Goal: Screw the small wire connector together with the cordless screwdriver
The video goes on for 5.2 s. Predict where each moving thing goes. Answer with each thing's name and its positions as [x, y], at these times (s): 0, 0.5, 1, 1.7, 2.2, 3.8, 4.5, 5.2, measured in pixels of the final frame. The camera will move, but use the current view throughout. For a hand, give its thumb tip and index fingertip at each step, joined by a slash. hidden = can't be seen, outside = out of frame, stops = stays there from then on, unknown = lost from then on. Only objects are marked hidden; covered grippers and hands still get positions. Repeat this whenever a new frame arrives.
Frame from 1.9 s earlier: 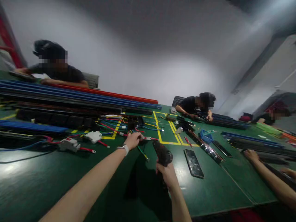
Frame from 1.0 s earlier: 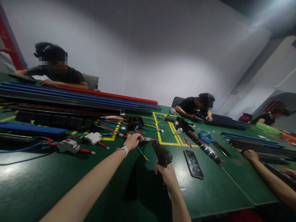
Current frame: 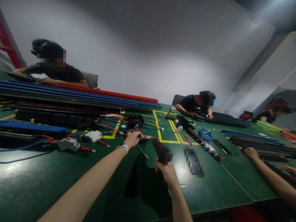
black cordless screwdriver: [163, 154] [163, 153] [163, 153] [163, 153] [163, 154] [169, 147] [171, 144] [173, 142]
right hand: [157, 163]/[156, 161] [158, 163]/[156, 161] [157, 163]/[157, 161] [158, 163]/[156, 161] [157, 163]/[156, 161] [168, 153]/[170, 148] unknown

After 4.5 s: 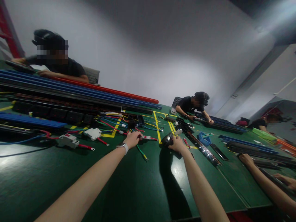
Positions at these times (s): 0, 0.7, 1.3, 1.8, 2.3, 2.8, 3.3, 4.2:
long black socket strip with wires: [55, 114] [55, 114] [55, 114] [55, 114] [59, 112] [59, 112] [51, 111] [44, 113]
left hand: [141, 138]/[143, 136] [138, 138]/[142, 134] [136, 135]/[140, 131] [135, 132]/[138, 133] [95, 124]/[105, 117] [92, 121]/[104, 115] [89, 115]/[99, 108] [82, 122]/[94, 115]

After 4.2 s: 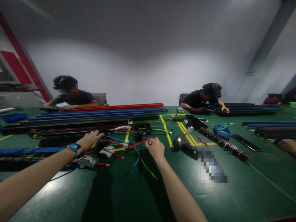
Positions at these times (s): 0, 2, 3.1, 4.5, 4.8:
white connector with red wires: [150, 142] [114, 147] stops
small white connector with blue label: [190, 130] [190, 130] [189, 131] [151, 141] [153, 141]
right hand: [147, 142]/[148, 141] [105, 147]/[115, 143] [192, 133]/[189, 125] [153, 142]/[150, 138] [154, 144]/[152, 137]

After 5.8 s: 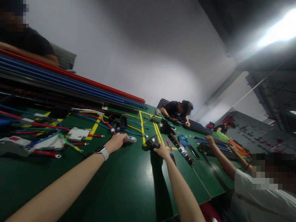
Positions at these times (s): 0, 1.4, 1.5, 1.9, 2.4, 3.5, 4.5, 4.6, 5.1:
black cordless screwdriver: [155, 143] [138, 157] [137, 156] [136, 156] stops
right hand: [155, 149]/[158, 145] [130, 167]/[130, 164] [130, 167]/[130, 164] [130, 168]/[130, 165] [129, 167]/[129, 164] [129, 168]/[129, 164] [129, 168]/[127, 167] stops

